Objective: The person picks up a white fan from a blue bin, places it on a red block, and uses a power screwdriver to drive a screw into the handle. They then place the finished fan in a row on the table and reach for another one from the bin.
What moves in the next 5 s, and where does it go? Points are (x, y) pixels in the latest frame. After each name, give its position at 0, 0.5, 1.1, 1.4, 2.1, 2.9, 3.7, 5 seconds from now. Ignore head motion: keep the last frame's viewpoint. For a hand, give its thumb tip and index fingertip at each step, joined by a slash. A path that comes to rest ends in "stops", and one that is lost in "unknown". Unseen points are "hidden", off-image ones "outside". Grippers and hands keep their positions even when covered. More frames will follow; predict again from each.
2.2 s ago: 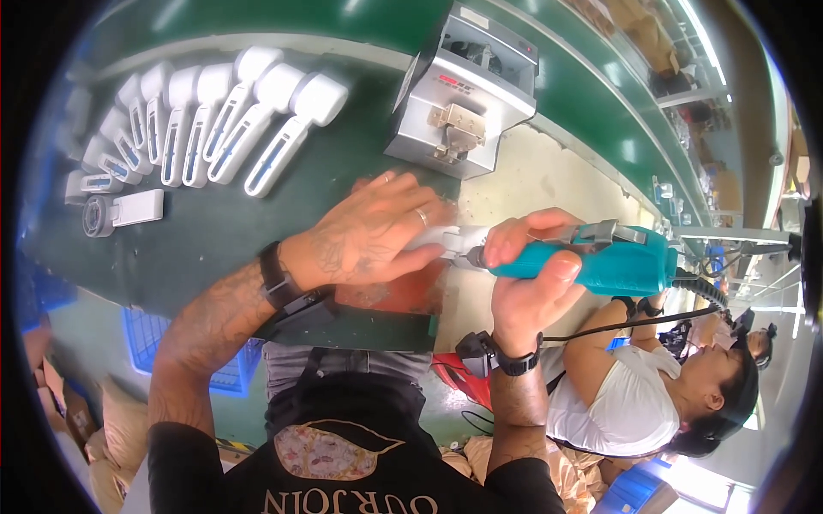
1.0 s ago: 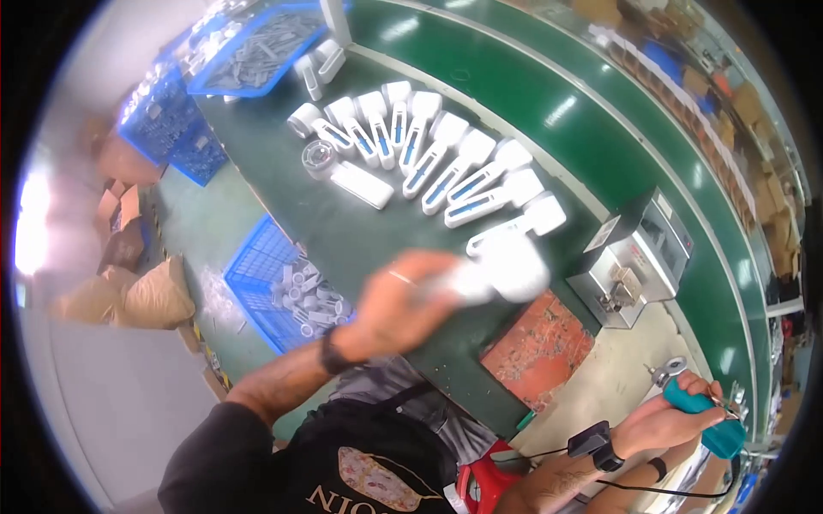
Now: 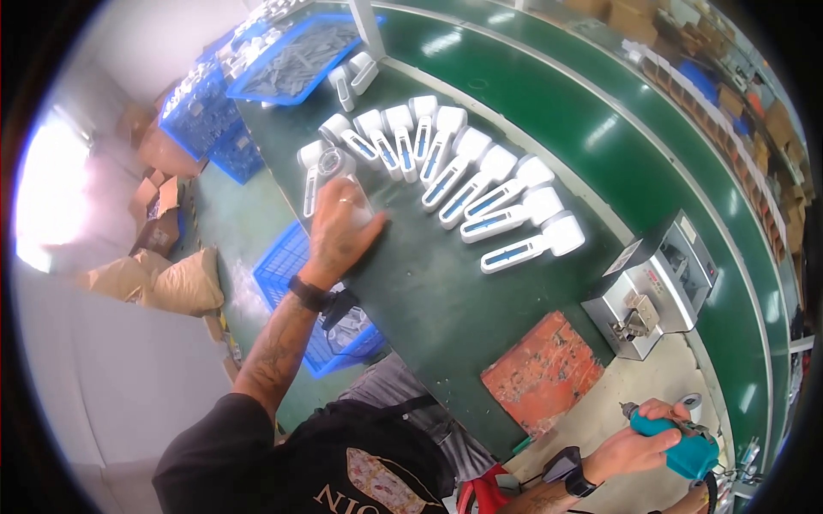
white handheld fan: (311, 176) (311, 176) (301, 154) (304, 145) (296, 143) hidden hidden hidden
white handheld fan: (346, 182) (342, 175) (331, 164) (335, 157) hidden hidden hidden hidden
white handheld fan: (350, 136) (350, 136) (350, 136) (350, 136) (353, 115) hidden hidden hidden
white handheld fan: (381, 141) (381, 141) (381, 141) (381, 141) (359, 135) hidden hidden hidden
white handheld fan: (404, 141) (404, 141) (404, 141) (404, 141) (404, 141) (404, 141) (397, 115) hidden
white handheld fan: (423, 126) (423, 126) (423, 126) (423, 126) (423, 126) (423, 126) (426, 102) hidden
white handheld fan: (441, 141) (441, 141) (441, 141) (441, 141) (441, 141) (441, 141) (446, 115) hidden
white handheld fan: (454, 167) (454, 167) (454, 167) (454, 167) (454, 167) (454, 167) (438, 144) hidden
left hand: (380, 216)/(362, 199) (348, 204)/(329, 188) (328, 175)/(311, 163) (350, 160)/(320, 143) (361, 153)/(336, 130) (285, 248)/(266, 224) (426, 162)/(432, 120) (451, 245)/(453, 191)
right hand: (680, 437)/(679, 402) (677, 434)/(676, 401) (676, 431)/(675, 400) (675, 427)/(672, 397) (673, 429)/(671, 397) (674, 428)/(672, 396) (668, 429)/(666, 395) (663, 429)/(664, 394)

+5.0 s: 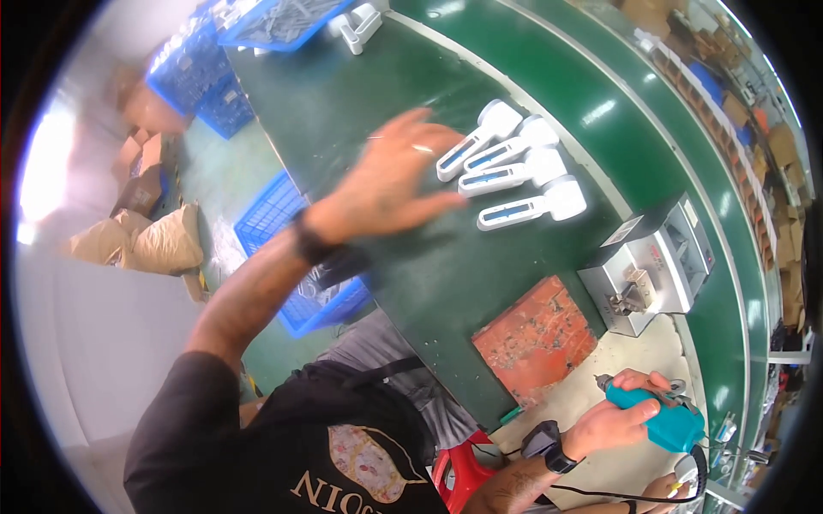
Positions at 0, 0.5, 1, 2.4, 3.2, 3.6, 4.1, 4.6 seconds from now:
teal power screwdriver: (656, 412) (655, 414) (659, 410) outside (692, 437) (714, 303) (684, 382) (671, 382)
white handheld fan: (477, 139) (489, 125) (369, 144) hidden hidden hidden hidden hidden
white handheld fan: (512, 145) (520, 140) (400, 154) hidden hidden hidden hidden hidden
white handheld fan: (512, 173) (523, 169) (405, 187) hidden hidden hidden hidden hidden
white handheld fan: (532, 207) (537, 198) (434, 210) hidden hidden hidden hidden hidden
white handheld fan: hidden hidden hidden (666, 394) (579, 361) (566, 351) (578, 362) (576, 360)
left hand: (446, 196)/(452, 139) (508, 207)/(517, 162) (404, 226)/(394, 180) (652, 409)/(653, 385) (563, 359)/(584, 342) stops
right hand: (658, 408)/(656, 372) (655, 410)/(652, 373) (664, 406)/(661, 373) outside/(575, 477) (706, 454)/(701, 380) (707, 279)/(689, 269) (689, 375)/(671, 335) (670, 368)/(654, 344)

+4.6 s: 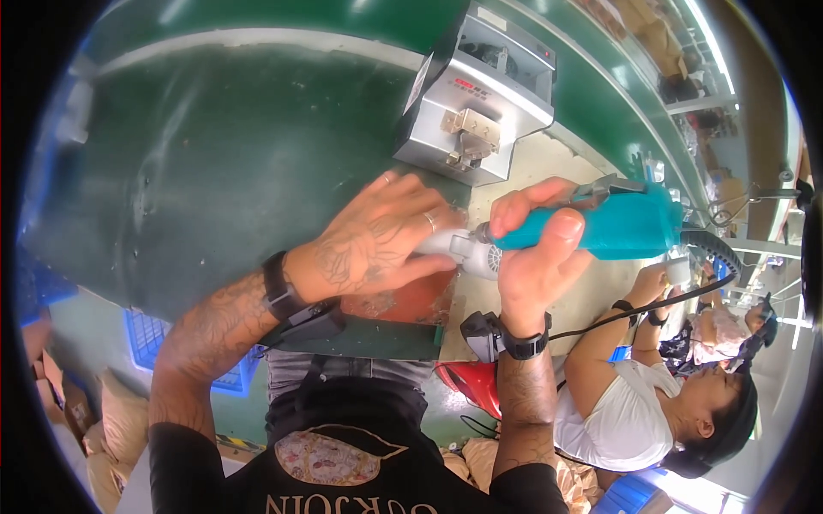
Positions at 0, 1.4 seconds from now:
teal power screwdriver: (585, 226) (606, 261)
right hand: (573, 219)/(534, 187) (606, 264)/(551, 204)

